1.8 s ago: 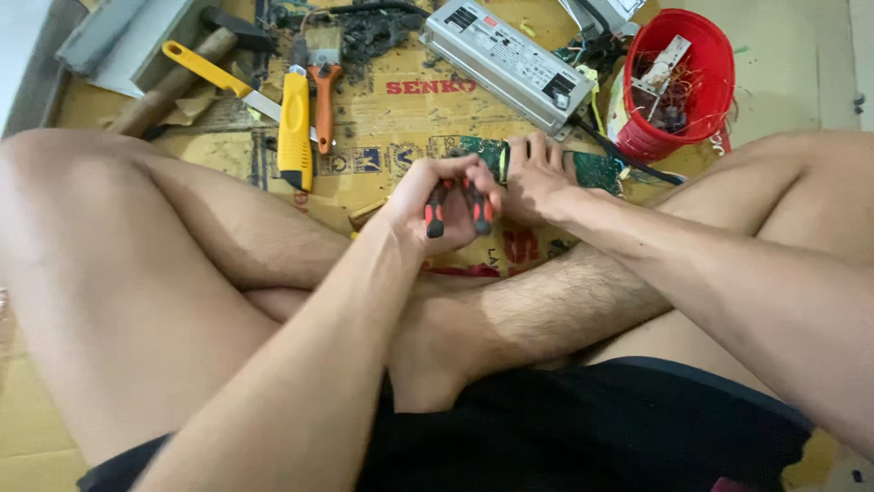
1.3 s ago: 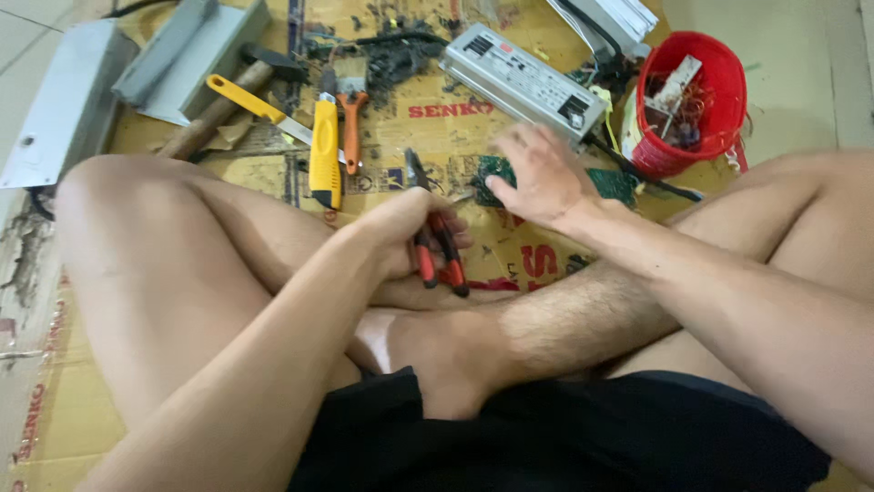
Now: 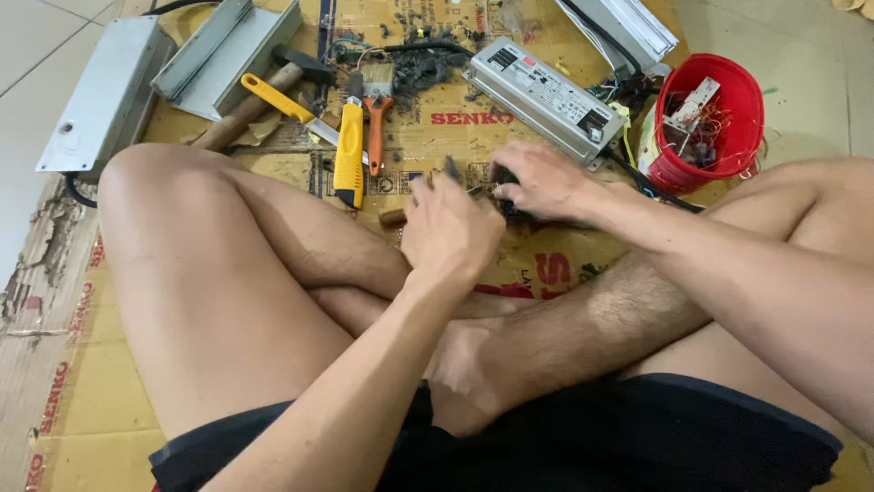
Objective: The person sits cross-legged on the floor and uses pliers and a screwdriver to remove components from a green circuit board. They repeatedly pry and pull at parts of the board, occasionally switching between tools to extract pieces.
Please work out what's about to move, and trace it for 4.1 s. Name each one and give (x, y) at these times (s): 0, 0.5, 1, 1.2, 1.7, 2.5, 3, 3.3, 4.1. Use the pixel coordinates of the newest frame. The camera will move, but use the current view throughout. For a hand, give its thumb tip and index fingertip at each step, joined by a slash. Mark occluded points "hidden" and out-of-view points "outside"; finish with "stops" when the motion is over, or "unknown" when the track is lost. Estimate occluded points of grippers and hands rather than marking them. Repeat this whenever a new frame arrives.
red and black pliers: (455, 184) (490, 232) (490, 232) (490, 232) (490, 232) (490, 232) (491, 212) (486, 200) (451, 157)
green circuit board: (557, 202) (585, 199) (586, 197) (582, 204) (575, 213) (580, 219) (586, 211) (586, 210) (579, 209)
amber-handled screwdriver: (399, 217) (399, 217) (399, 217) (399, 217) (399, 217) (399, 217) (399, 217) (399, 217) (414, 197)
left hand: (478, 204)/(453, 200) (513, 193)/(509, 200) (509, 189)/(509, 200) (500, 189)/(503, 197) (496, 201)/(497, 213) (524, 194)/(506, 202) (491, 226)/(463, 194) (463, 222)/(452, 186) (410, 200)/(407, 193)
right hand: (494, 198)/(488, 173) (517, 185)/(512, 161) (540, 211)/(561, 163) (573, 226)/(562, 181) (519, 225)/(548, 185) (521, 227)/(555, 189) (533, 208)/(550, 183) (536, 214)/(552, 187) (530, 223)/(553, 186)

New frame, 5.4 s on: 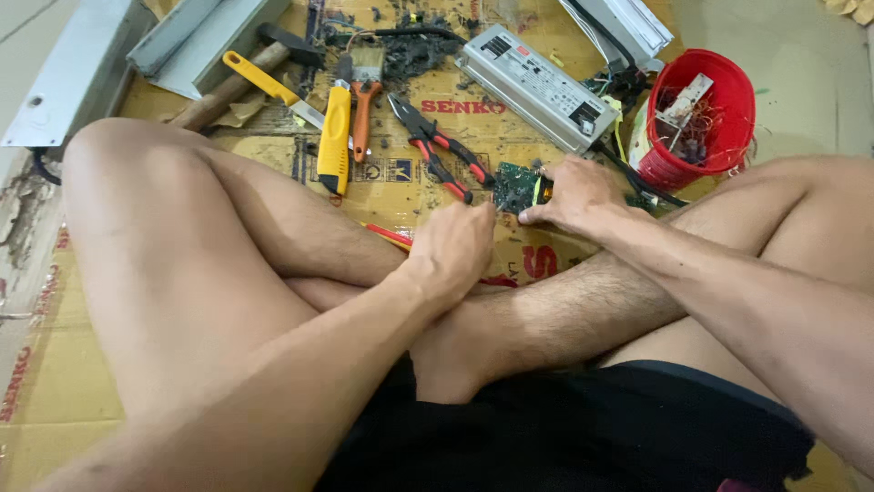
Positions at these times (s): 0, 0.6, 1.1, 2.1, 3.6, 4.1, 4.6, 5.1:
amber-handled screwdriver: (466, 235) (486, 213) (483, 222) (488, 220) (480, 221) (479, 229) (483, 226) (489, 227)
left hand: (483, 229)/(485, 232) (498, 202)/(497, 212) (493, 219)/(487, 227) (506, 228)/(508, 230) (486, 216)/(487, 218) (493, 222)/(495, 225) (493, 221)/(493, 227) (495, 227)/(498, 228)
right hand: (518, 223)/(545, 176) (523, 202)/(546, 174) (523, 216)/(547, 178) (526, 214)/(549, 175) (517, 215)/(547, 176) (503, 201)/(545, 169) (506, 196)/(544, 176) (511, 197)/(541, 174)

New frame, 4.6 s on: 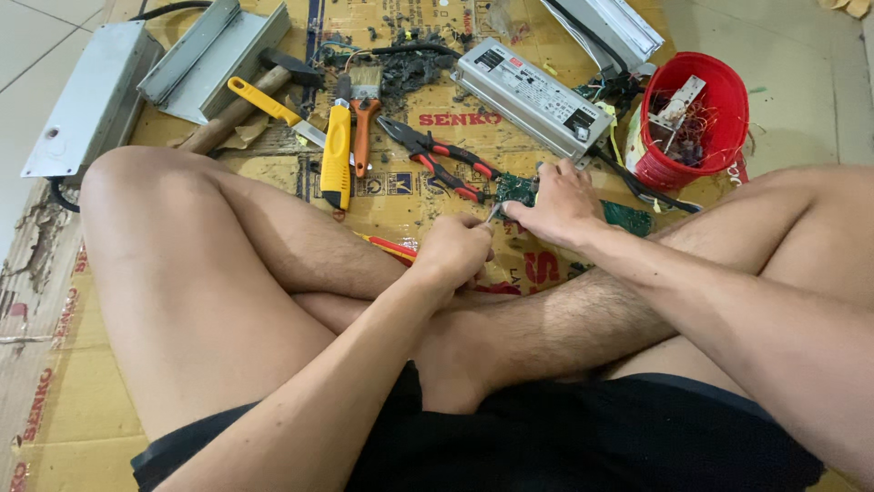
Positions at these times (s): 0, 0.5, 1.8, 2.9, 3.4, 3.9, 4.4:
amber-handled screwdriver: (477, 235) (480, 236) (450, 218) (456, 226) (462, 232) stops
left hand: (490, 228)/(492, 234) (492, 235)/(496, 235) (466, 216)/(473, 222) (480, 232)/(480, 230) (480, 230)/(479, 236) (476, 227)/(486, 224) (482, 222)/(491, 225)
right hand: (504, 203)/(540, 183) (508, 204)/(538, 181) (543, 229)/(527, 200) (537, 249)/(551, 216) (522, 234)/(550, 188) (505, 200)/(520, 197) (524, 226)/(535, 202)

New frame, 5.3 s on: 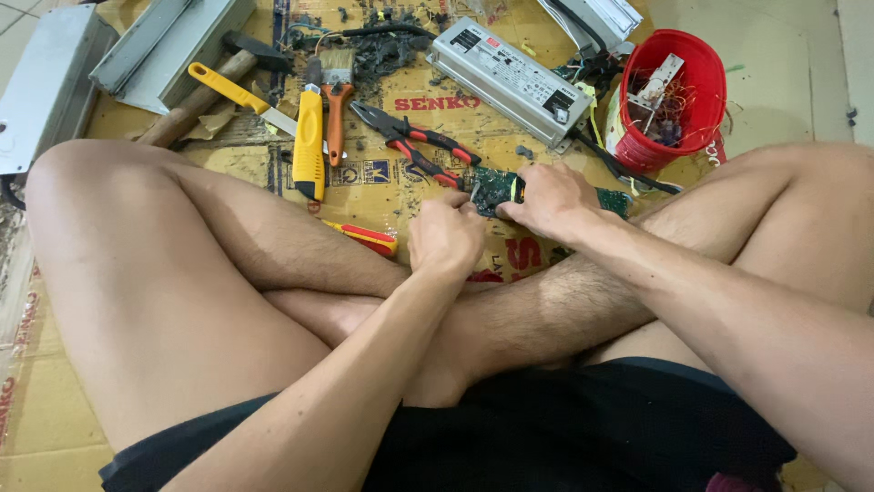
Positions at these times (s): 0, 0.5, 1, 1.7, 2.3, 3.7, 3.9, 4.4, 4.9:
left hand: (470, 207)/(476, 201) (467, 204)/(475, 198) (467, 204)/(475, 199) (461, 207)/(468, 203) (464, 221)/(464, 218) stops
right hand: (506, 210)/(521, 181) (507, 211)/(521, 181) (505, 206)/(519, 182) (518, 152)/(519, 168) (484, 174)/(488, 166) (498, 177)/(495, 169) (483, 191)/(491, 173) (489, 187)/(486, 176) (490, 186)/(488, 176)

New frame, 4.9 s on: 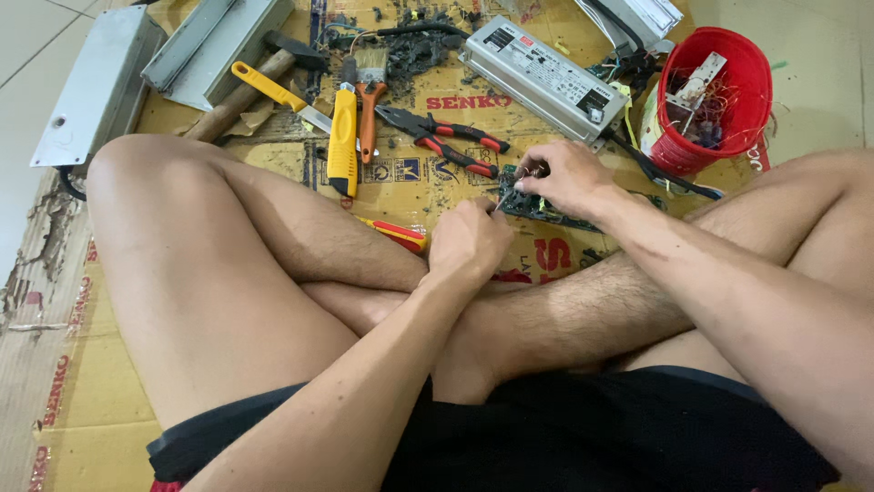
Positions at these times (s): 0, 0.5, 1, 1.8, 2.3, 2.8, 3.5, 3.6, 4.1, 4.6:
amber-handled screwdriver: (488, 219) (484, 213) (483, 221) (486, 215) (494, 195) (481, 220) (473, 218) (482, 221) (471, 207) (475, 229)
left hand: (498, 211)/(498, 213) (490, 210)/(498, 205) (494, 213)/(502, 207) (502, 218)/(502, 206) (511, 196)/(517, 184) (498, 207)/(505, 205) (491, 217)/(499, 215) (495, 219)/(501, 216) (497, 198)/(502, 190) (488, 222)/(488, 220)
right hand: (522, 186)/(520, 176) (532, 174)/(538, 161) (541, 220)/(535, 188) (537, 212)/(534, 192) (537, 216)/(534, 194) (538, 213)/(536, 191) (539, 208)/(539, 189) (540, 208)/(541, 186) (538, 207)/(539, 192) (484, 173)/(516, 173)

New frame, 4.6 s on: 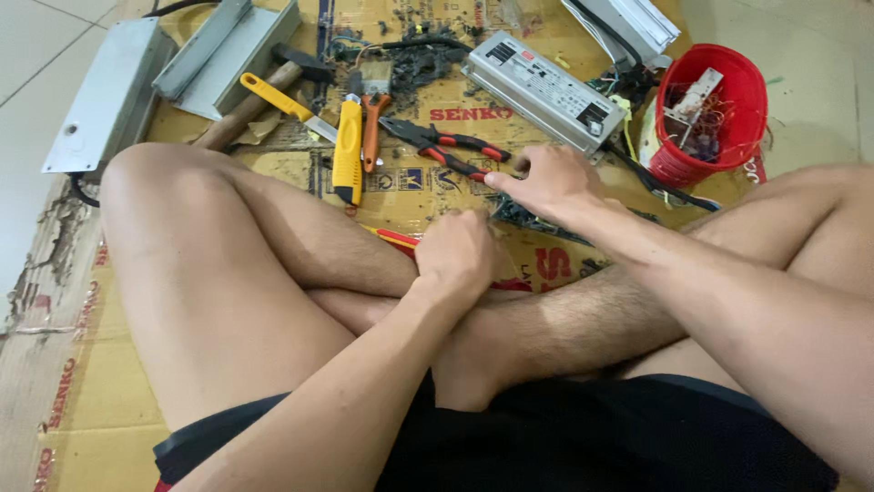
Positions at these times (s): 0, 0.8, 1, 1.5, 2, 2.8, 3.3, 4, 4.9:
red and black pliers: (440, 146) (431, 137) (412, 162) (397, 161) (391, 161) (409, 175) (426, 187) (430, 188) (433, 195)
green circuit board: (568, 219) (581, 201) (572, 207) (573, 206) (575, 214) (571, 208) (569, 216) (571, 205) (567, 222)
amber-handled screwdriver: (475, 239) (451, 250) stops
left hand: (488, 233)/(488, 230) (472, 158)/(465, 150) (447, 177)/(438, 168) (395, 173)/(398, 157) (396, 182)/(397, 154) (408, 187)/(418, 166) (425, 195)/(437, 181) (427, 198)/(430, 194) (425, 198)/(438, 182)
right hand: (485, 185)/(515, 185) (506, 172)/(515, 184) (515, 191)/(528, 190) (508, 195)/(517, 192) (481, 214)/(495, 216) (526, 184)/(543, 202) (520, 187)/(537, 212) (524, 178)/(541, 200) (525, 201)/(532, 213)

